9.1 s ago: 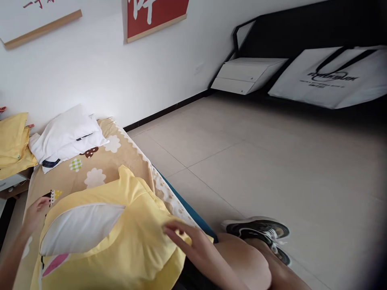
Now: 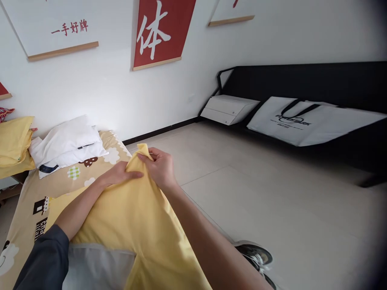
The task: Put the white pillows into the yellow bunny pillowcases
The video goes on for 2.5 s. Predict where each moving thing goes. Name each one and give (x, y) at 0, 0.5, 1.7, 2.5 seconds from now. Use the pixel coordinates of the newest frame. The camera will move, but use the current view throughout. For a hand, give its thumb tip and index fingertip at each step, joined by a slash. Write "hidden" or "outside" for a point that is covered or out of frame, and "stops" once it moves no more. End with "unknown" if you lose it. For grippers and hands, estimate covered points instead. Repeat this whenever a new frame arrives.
yellow bunny pillowcase: (133, 230) (141, 229) (112, 201) (104, 211)
white pillow: (100, 266) (102, 255) (112, 266) (98, 209)
left hand: (143, 173)/(142, 170) (148, 159)/(142, 155) (102, 128)/(91, 124) unknown
right hand: (137, 153)/(138, 156) (159, 188)/(167, 200) (135, 221)/(142, 192) (148, 211)/(141, 195)

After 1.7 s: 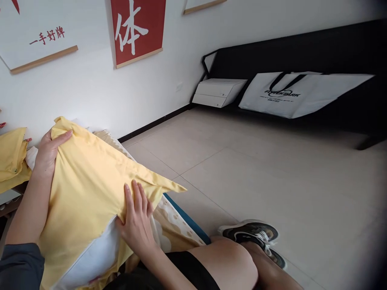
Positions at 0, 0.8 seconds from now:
yellow bunny pillowcase: (97, 197) (103, 210)
white pillow: (97, 258) (97, 209)
right hand: (126, 215)/(127, 186) (144, 204)/(137, 190)

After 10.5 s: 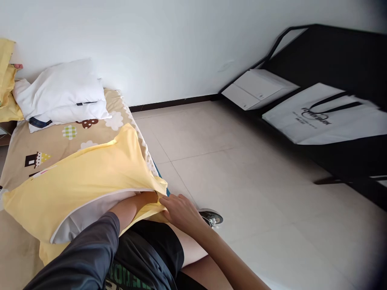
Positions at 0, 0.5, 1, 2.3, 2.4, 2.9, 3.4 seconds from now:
yellow bunny pillowcase: (91, 189) (98, 186) (106, 193) (130, 186) (129, 184) (132, 193) (133, 195)
white pillow: (91, 215) (97, 198) (94, 188) (124, 169) (123, 168) (126, 173) (127, 171)
right hand: (168, 207)/(166, 210) (161, 173)/(162, 167) (166, 178)/(166, 186) (166, 183)/(171, 180) (166, 182)/(169, 179) (179, 185)/(176, 192) (171, 186)/(174, 191)

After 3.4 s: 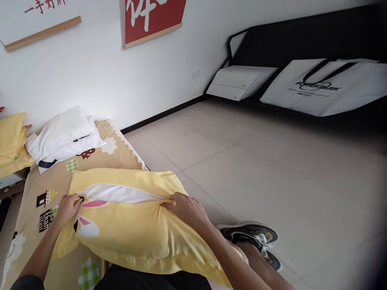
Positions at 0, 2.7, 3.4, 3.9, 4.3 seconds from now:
yellow bunny pillowcase: (130, 219) (121, 203) (121, 205) (124, 202) (125, 204)
white pillow: (120, 194) (106, 225) (110, 214) (111, 212) (113, 209)
left hand: (82, 199)/(80, 202) (41, 183)/(42, 189) (102, 193)/(98, 183) (104, 195)/(101, 184) (110, 203)/(113, 199)
right hand: (165, 202)/(170, 207) (194, 186)/(186, 192) (121, 195)/(119, 184) (115, 239)/(114, 223) (100, 229)/(102, 230)

